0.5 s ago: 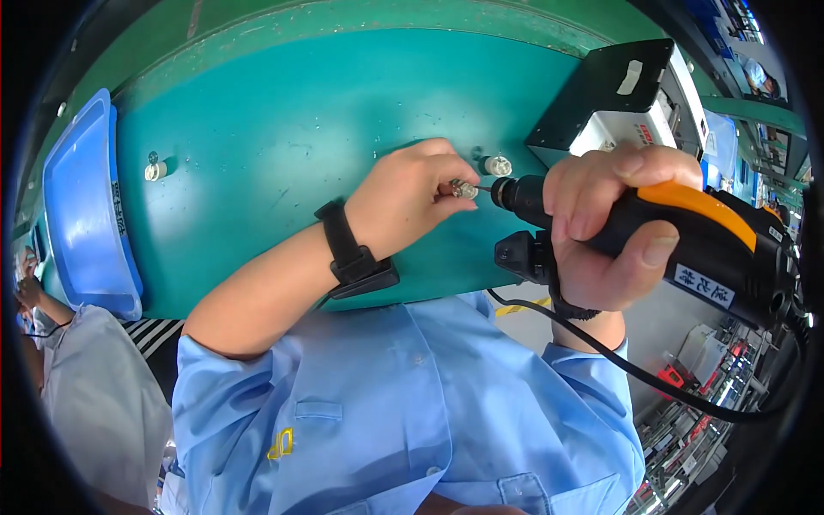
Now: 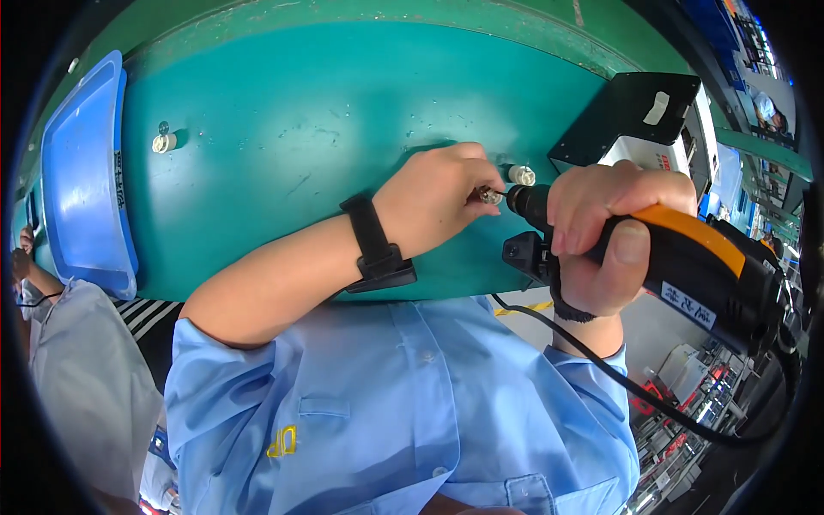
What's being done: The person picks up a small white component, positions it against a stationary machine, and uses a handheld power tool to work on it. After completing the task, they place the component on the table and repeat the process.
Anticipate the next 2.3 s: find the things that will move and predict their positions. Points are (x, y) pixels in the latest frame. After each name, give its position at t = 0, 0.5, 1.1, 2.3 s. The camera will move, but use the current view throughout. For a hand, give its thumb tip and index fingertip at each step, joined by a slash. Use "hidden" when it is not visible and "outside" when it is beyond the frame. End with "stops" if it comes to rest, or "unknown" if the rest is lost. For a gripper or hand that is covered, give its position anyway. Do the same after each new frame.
black and orange electric screwdriver: (669, 257) (699, 327) (685, 293) (737, 293)
small white component: (489, 196) (487, 88) outside outside
small white component: (163, 142) (163, 142) (163, 142) (485, 209)
left hand: (489, 211)/(494, 193) (485, 100)/(476, 87) (178, 123)/(145, 120) (489, 230)/(509, 210)
right hand: (645, 238)/(622, 186) (729, 393)/(742, 313) (709, 329)/(710, 251) (751, 285)/(743, 248)

